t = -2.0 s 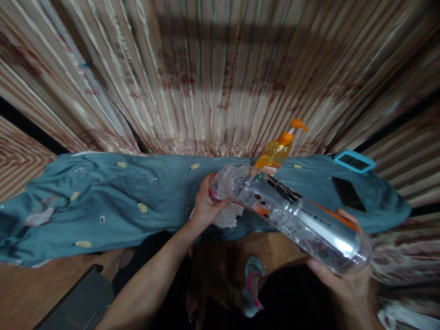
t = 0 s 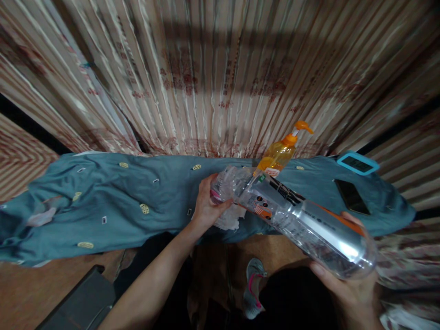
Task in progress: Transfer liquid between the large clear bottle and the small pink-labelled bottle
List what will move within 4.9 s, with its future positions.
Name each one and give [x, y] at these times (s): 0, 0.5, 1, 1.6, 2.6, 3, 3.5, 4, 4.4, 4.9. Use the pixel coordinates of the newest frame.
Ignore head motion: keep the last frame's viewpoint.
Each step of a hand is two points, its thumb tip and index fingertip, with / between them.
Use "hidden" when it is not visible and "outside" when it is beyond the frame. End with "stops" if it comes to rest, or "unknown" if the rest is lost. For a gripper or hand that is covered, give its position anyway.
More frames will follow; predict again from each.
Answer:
right hand: [305, 254]/[338, 215] [305, 255]/[341, 215] [306, 256]/[345, 214] [303, 256]/[342, 217] [304, 256]/[345, 215] [306, 254]/[345, 215] [305, 254]/[349, 214] stops

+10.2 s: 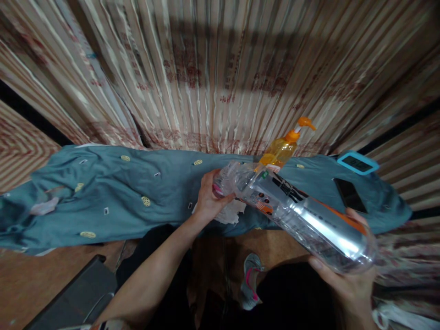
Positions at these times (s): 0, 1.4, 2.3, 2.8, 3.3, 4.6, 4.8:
large clear bottle with silver label: [308, 221] [300, 215] [303, 218] [304, 218] [305, 218] [307, 224] [307, 225]

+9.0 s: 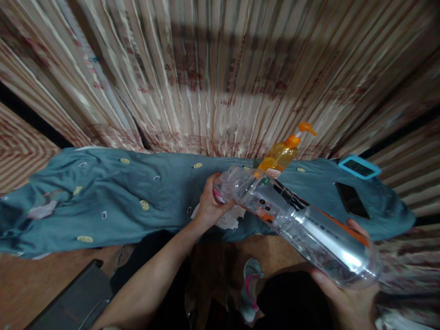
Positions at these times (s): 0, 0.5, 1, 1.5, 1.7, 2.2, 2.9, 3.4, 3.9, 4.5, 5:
right hand: [303, 261]/[352, 222] [303, 263]/[351, 221] [301, 262]/[351, 223] [300, 261]/[349, 223] [300, 260]/[350, 221] [300, 261]/[349, 221] [299, 259]/[345, 222] [298, 258]/[347, 223] [294, 257]/[340, 221] unknown

